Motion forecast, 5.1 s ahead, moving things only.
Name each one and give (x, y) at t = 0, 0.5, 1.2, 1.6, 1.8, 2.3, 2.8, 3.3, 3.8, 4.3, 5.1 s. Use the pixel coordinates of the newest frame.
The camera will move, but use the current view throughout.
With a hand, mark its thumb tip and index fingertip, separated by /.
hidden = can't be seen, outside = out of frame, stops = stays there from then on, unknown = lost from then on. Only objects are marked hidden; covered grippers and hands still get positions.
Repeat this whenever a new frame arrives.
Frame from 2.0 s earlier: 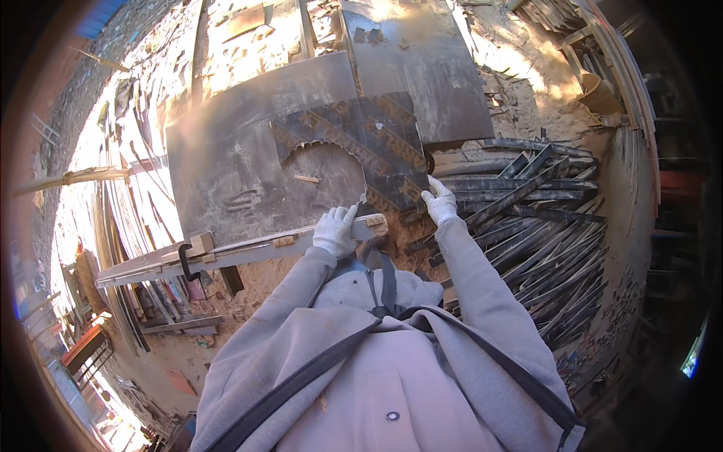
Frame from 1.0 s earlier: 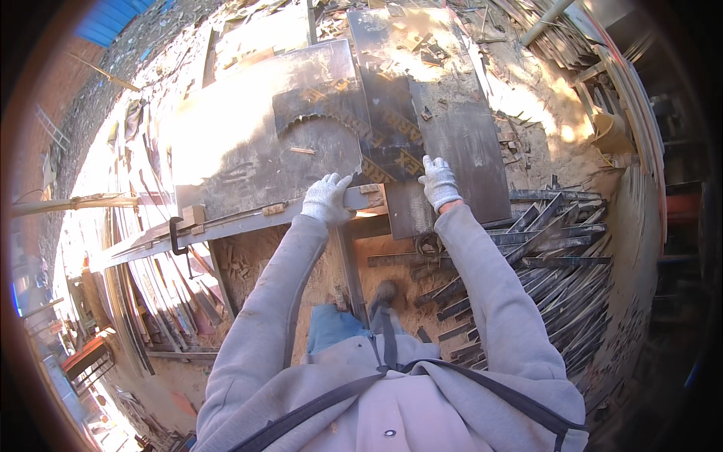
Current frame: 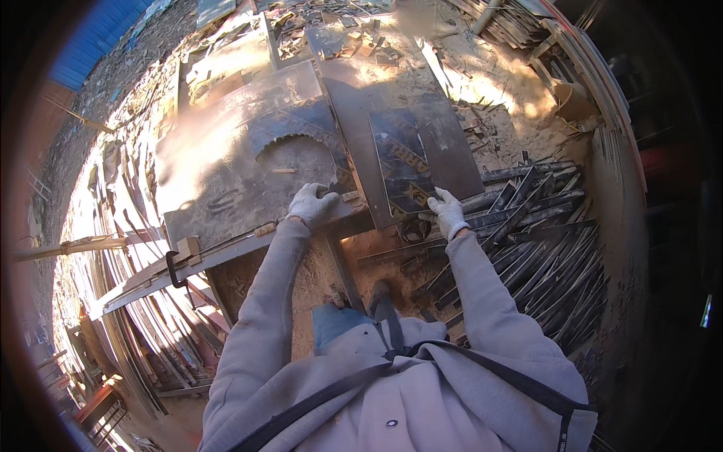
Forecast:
dark plywood board with round cutout: (311, 130) (231, 166) (224, 175) (224, 175) (224, 175) (224, 175) (224, 175) (224, 175) (222, 171) (263, 124) (308, 115)
rectangular black plywood piece with lettering: (401, 162) (348, 166) (341, 176) (342, 173) (338, 172) (345, 167) (378, 166) (324, 159) (656, 287) hidden hidden
sliding saw table with fence: (254, 164) (256, 173) (248, 175) (250, 173) (247, 168) (247, 154) (244, 162) stops
left hand: (337, 198)/(324, 190) (230, 237)/(220, 228) (305, 212)/(298, 204) (301, 205)/(298, 200) (296, 202)/(294, 198) (297, 191)/(293, 183) (299, 202)/(287, 192) (296, 192)/(291, 189) (238, 198)/(223, 195) (241, 188)/(242, 169) (259, 139)/(255, 118)
right hand: (427, 198)/(430, 187) (400, 170)/(390, 161) (395, 184)/(401, 171) (401, 175)/(400, 165) (396, 170)/(395, 159) (393, 164)/(401, 150) (399, 176)/(400, 168) (328, 173)/(344, 177) (623, 315)/(620, 311) (375, 134)/(386, 129) (333, 146)/(338, 146)

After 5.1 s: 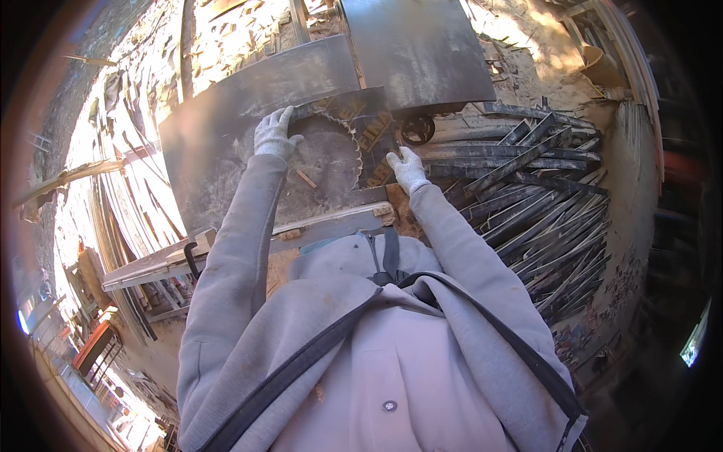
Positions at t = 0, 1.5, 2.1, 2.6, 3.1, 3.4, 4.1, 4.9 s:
dark plywood board with round cutout: (361, 119) (374, 124) (368, 123) (370, 122) (369, 121) (365, 123) (362, 128) (351, 139)
narrow plywood strip: hidden hidden hidden hidden hidden hidden (389, 136) (587, 326)
sliding saw table with fence: (258, 141) (258, 141) (261, 141) (262, 140) (261, 141) (264, 141) (264, 140) (286, 141)
left hand: (298, 135)/(291, 106) (315, 164)/(292, 137) (339, 223)/(338, 201) (366, 216)/(365, 192) (363, 213)/(367, 193) (364, 211)/(366, 191) (362, 205)/(359, 183) (360, 224)/(360, 200)
right hand: (386, 153)/(389, 148) (412, 188)/(409, 162) (413, 186)/(408, 161) (411, 186)/(406, 161) (411, 181)/(405, 157) (412, 180)/(407, 156) (404, 175)/(414, 153) (569, 338)/(565, 333)

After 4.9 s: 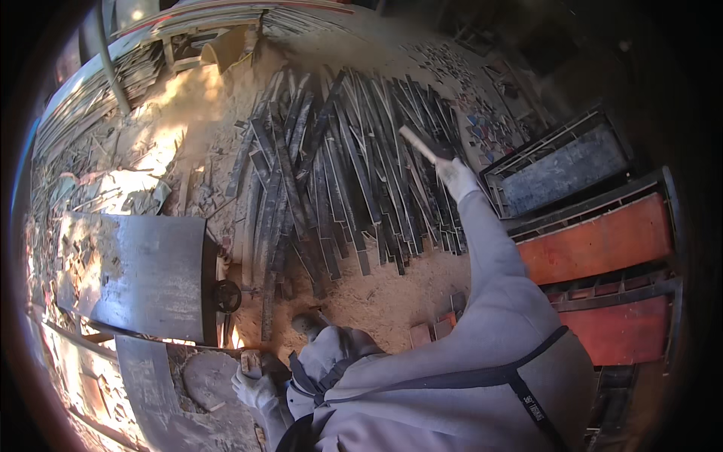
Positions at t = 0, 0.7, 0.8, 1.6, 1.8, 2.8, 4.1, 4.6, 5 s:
dark plywood board with round cutout: (186, 362) (184, 346) (175, 343) (164, 350) (177, 343) (137, 325) (118, 327) (156, 335) (146, 331)
left hand: (261, 370)/(240, 364) (206, 390)/(186, 407) (199, 385)/(179, 397) (206, 380)/(206, 373) (214, 364)/(211, 357) (167, 334)/(176, 336) (140, 339)/(141, 339) (163, 348)/(165, 352) (170, 336)/(178, 335)
right hand: (433, 168)/(427, 172) (235, 346)/(230, 327) (229, 337)/(225, 323) (205, 296)/(198, 265) (226, 341)/(218, 322) (175, 319)/(179, 320) (138, 312)/(150, 316) (175, 336)/(177, 337) (178, 337)/(192, 340)

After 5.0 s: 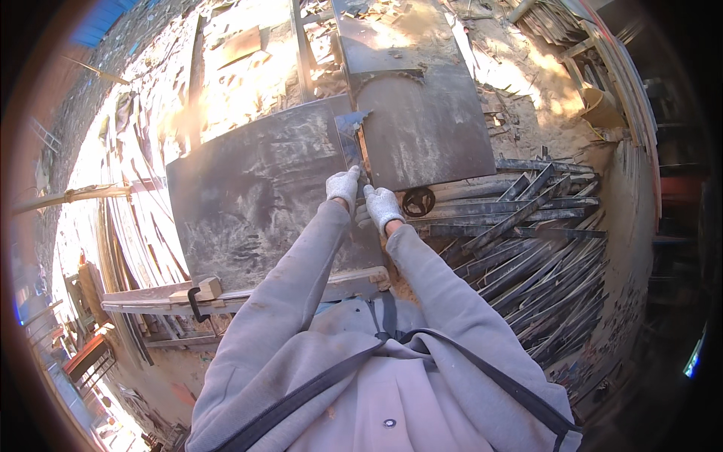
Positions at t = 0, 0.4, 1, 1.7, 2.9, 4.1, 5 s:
dark plywood board with round cutout: (350, 138) (352, 124) (346, 112) (413, 104) (372, 223) (345, 154) (340, 142)
sliding saw table with fence: (271, 194) (271, 194) (271, 194) (271, 194) (271, 194) (269, 118) (264, 110)
left hand: (354, 168)/(356, 176) (359, 153)/(356, 164) (357, 139)/(346, 148) (346, 207)/(348, 202) (334, 210)/(309, 176) (327, 191)/(322, 153) (318, 152)/(313, 139)
right hand: (364, 183)/(362, 199) (369, 167)/(371, 179) (361, 149)/(360, 164) (441, 103)/(448, 97) (423, 220)/(419, 218) (411, 252)/(409, 252) (408, 262)/(407, 262)

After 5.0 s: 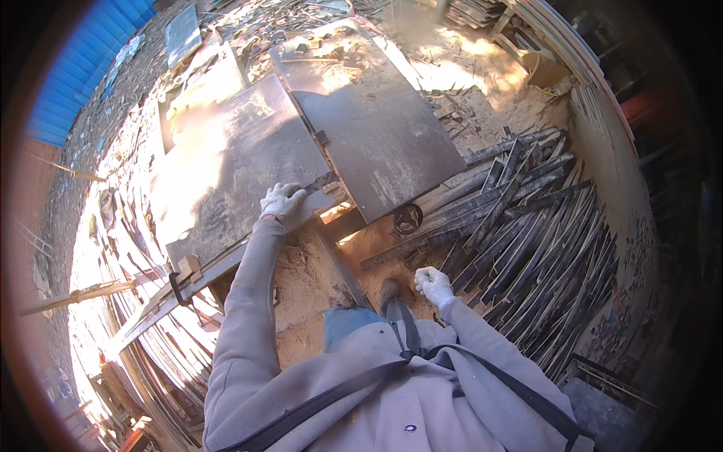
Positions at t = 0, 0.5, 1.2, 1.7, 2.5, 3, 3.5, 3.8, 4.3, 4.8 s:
dark plywood board with round cutout: (316, 184) (385, 291) hidden hidden hidden hidden hidden hidden hidden hidden
sliding saw table with fence: (239, 175) (254, 261) stops
left hand: (300, 199)/(292, 189) (358, 286)/(365, 272) (355, 331)/(353, 329) (369, 433)/(368, 431) (392, 422)/(394, 418) outside (360, 444)/(361, 441) (355, 444)/(352, 440) (348, 435)/(344, 431) (319, 427)/(322, 427)
right hand: (414, 273)/(413, 273) (406, 286)/(403, 283) (509, 323)/(508, 330) (410, 329)/(413, 332) (316, 363)/(320, 359) (321, 392)/(323, 390) (317, 412)/(320, 410) (335, 388)/(338, 387) (370, 363)/(372, 363) (394, 348)/(395, 350)

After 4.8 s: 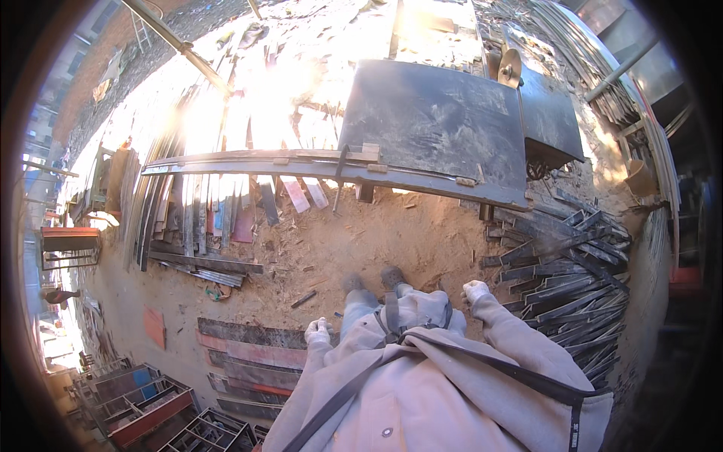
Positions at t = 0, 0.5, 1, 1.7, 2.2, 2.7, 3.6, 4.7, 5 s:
long black plank: (267, 197) (267, 197) (267, 197) (267, 197) (267, 197) (267, 197) (267, 197) (267, 197) (264, 181)
long pink plank: (294, 191) (294, 191) (294, 191) (294, 191) (294, 191) (294, 191) (294, 191) (294, 191) (268, 175)
left hand: (322, 317)/(324, 320) (337, 213)/(321, 190) (349, 195)/(347, 155) (347, 200)/(349, 163) (340, 197)/(349, 158) (332, 189)/(345, 154) (335, 184)/(347, 155) (274, 221)/(263, 222) (282, 216)/(285, 221)
right hand: (463, 285)/(461, 288) (381, 210)/(383, 208) (348, 224)/(355, 228) (352, 219)/(336, 219) (358, 219)/(344, 217) (349, 218)/(340, 221) (353, 209)/(337, 216) (305, 211)/(325, 198) (301, 199)/(310, 207)

